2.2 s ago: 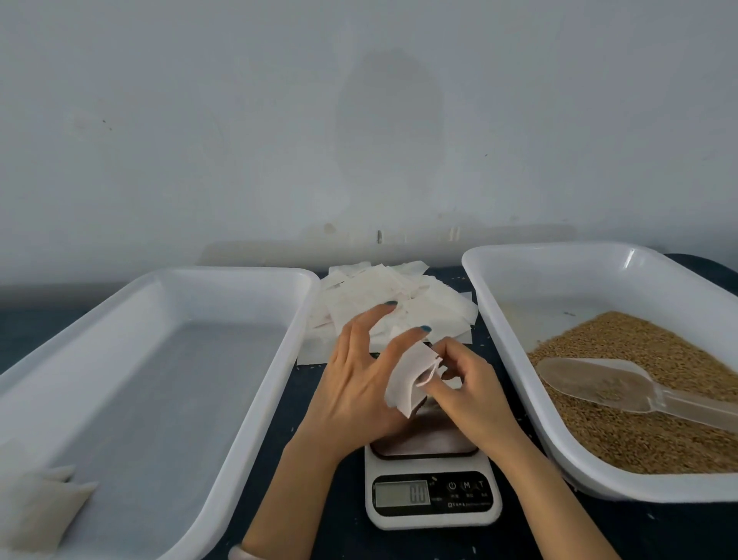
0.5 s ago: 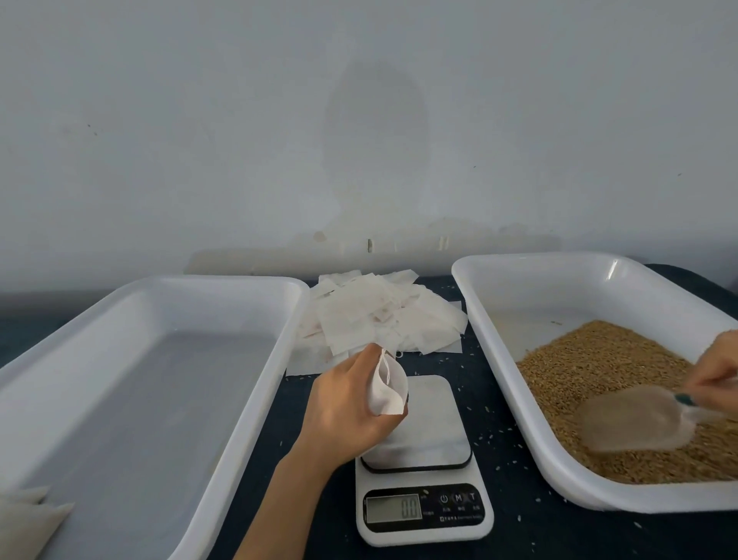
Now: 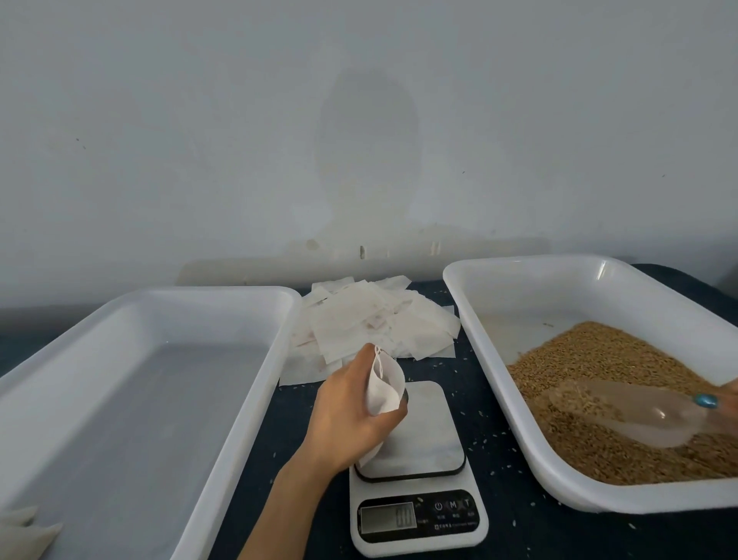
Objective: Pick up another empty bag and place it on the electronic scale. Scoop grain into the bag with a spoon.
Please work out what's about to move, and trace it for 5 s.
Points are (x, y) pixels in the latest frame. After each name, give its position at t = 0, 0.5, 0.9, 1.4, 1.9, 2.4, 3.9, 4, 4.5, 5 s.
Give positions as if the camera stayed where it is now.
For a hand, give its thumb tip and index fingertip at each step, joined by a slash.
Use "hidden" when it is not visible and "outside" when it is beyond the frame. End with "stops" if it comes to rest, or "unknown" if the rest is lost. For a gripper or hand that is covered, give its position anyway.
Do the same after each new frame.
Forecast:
clear plastic scoop: hidden hidden (474, 354) (453, 342) (452, 330) hidden (604, 388) stops
white drawstring bag: (388, 398) (392, 400) (397, 403) (399, 399) (398, 397) (384, 383) (389, 365) (391, 366) (404, 403) (404, 401)

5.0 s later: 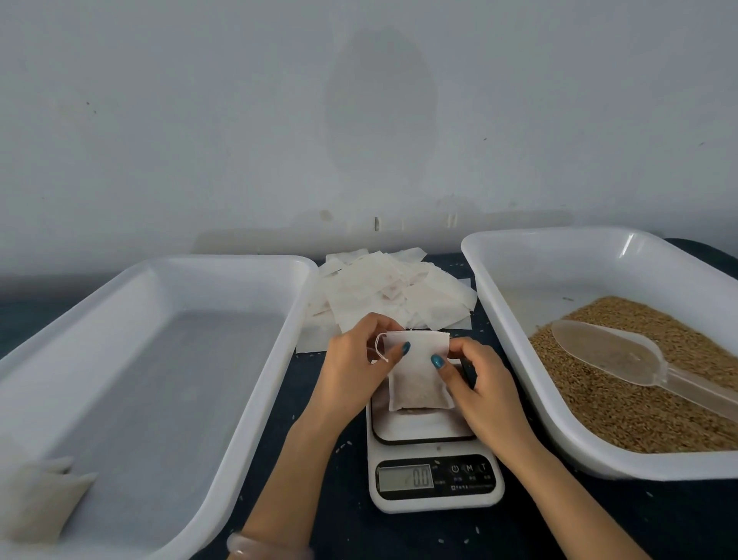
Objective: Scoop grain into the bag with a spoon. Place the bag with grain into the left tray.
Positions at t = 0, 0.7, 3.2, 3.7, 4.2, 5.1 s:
white drawstring bag: (419, 371) (419, 372) hidden (52, 465) stops
white drawstring bag: hidden hidden hidden hidden (317, 322) (400, 311)

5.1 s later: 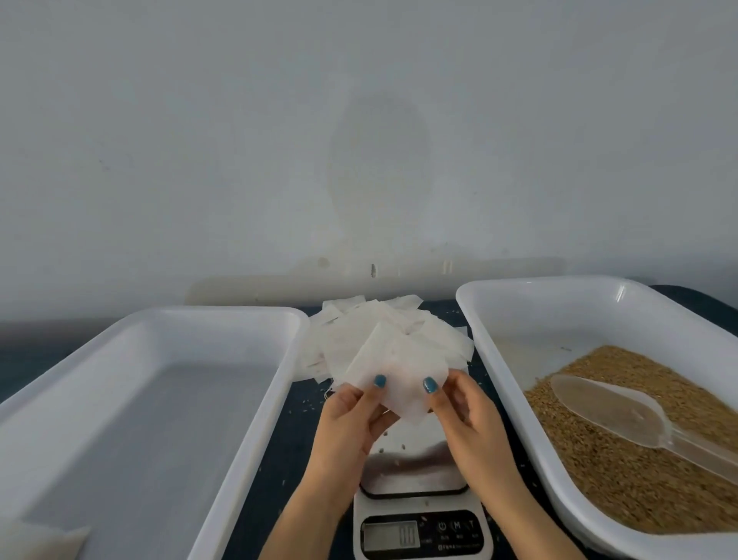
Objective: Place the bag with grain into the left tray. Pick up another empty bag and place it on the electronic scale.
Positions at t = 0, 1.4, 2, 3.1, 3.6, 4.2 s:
clear plastic scoop: (633, 419) (633, 419) (633, 419) (633, 419) (608, 415) (623, 386)
white drawstring bag: (394, 369) (419, 385) (390, 399) (386, 413) (388, 412) (394, 420)
left hand: (380, 375)/(395, 369) (406, 397)/(419, 385) (374, 394)/(379, 380) (406, 424)/(388, 391) (387, 427)/(378, 410) (389, 433)/(382, 411)
right hand: (425, 387)/(421, 381) (413, 384)/(411, 390) (395, 405)/(404, 412) (387, 416)/(385, 412) (588, 393)/(595, 385) (669, 361)/(667, 374)

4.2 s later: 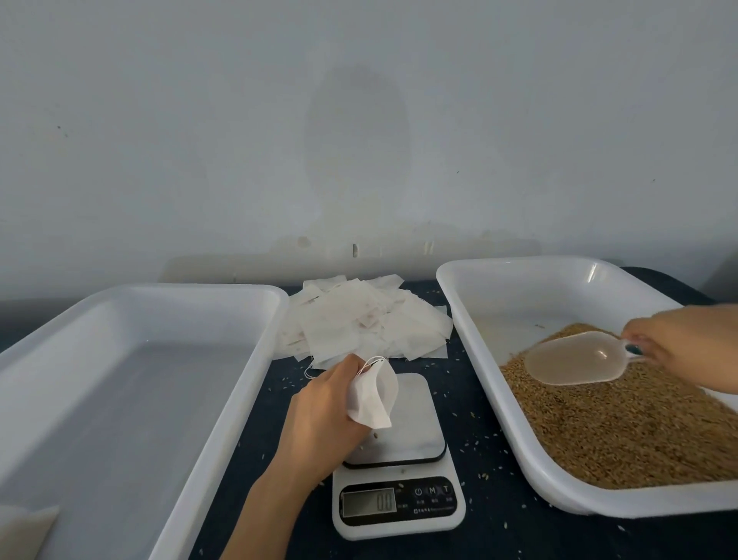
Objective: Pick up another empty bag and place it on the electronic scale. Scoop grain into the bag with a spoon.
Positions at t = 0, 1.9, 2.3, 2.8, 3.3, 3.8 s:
clear plastic scoop: (590, 359) (547, 333) (518, 332) (502, 321) (523, 325) (582, 406)
white drawstring bag: (374, 394) (439, 357) (446, 363) (446, 363) (424, 354) (369, 367)
left hand: (368, 407)/(361, 386) (449, 374)/(428, 356) (456, 372)/(428, 356) (461, 375)/(442, 350) (448, 357)/(436, 347) (387, 341)/(396, 352)
right hand: (633, 336)/(631, 348) (646, 365)/(624, 379) (536, 297)/(535, 321) (517, 282)/(529, 292) (556, 301)/(556, 336) (604, 409)/(629, 417)

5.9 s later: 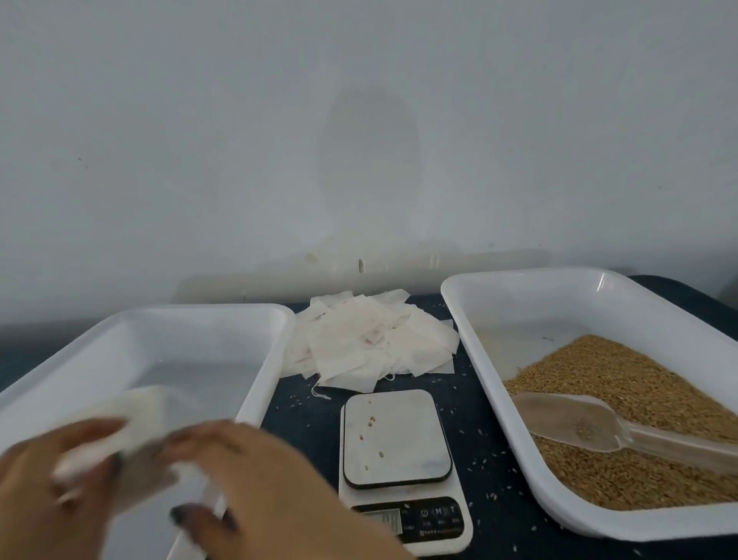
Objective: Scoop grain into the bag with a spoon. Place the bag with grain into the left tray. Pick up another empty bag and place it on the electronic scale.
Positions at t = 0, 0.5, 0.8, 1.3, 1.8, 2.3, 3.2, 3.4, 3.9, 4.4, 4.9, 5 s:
white drawstring bag: (121, 445) hidden hidden hidden hidden hidden outside stops
white drawstring bag: hidden hidden hidden (320, 359) (333, 355) (401, 379) (396, 387) (393, 385) (397, 373) (390, 373) (395, 376) (389, 368)

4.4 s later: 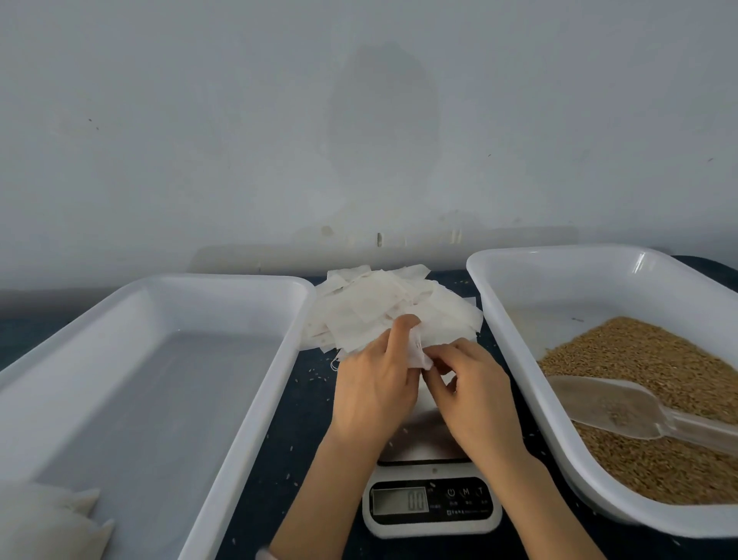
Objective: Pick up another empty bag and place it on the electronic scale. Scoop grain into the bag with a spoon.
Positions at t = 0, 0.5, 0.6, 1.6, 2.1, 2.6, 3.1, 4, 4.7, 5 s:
clear plastic scoop: (630, 412) (630, 412) (630, 412) (630, 412) (630, 412) (630, 412) (628, 408) (659, 403) (611, 409) (609, 415)
white drawstring bag: (416, 350) (422, 353) (416, 344) (409, 348) (396, 364) (385, 353) (388, 361) (388, 361) (397, 359) (400, 361)
left hand: (407, 361)/(415, 324) (419, 366)/(419, 305) (415, 357)/(404, 306) (409, 378)/(416, 310) (404, 385)/(397, 349) (398, 368)/(385, 343) (397, 375)/(387, 350) (400, 375)/(387, 354) (415, 374)/(398, 352) (418, 373)/(403, 351)
right hand: (420, 365)/(420, 356) (424, 366)/(435, 375) (430, 359)/(444, 367) (422, 374)/(423, 367) (403, 379)/(406, 373) (479, 402)/(465, 365) (654, 430)/(658, 394) (714, 415)/(684, 416) (642, 432)/(645, 441) (646, 440)/(630, 437)

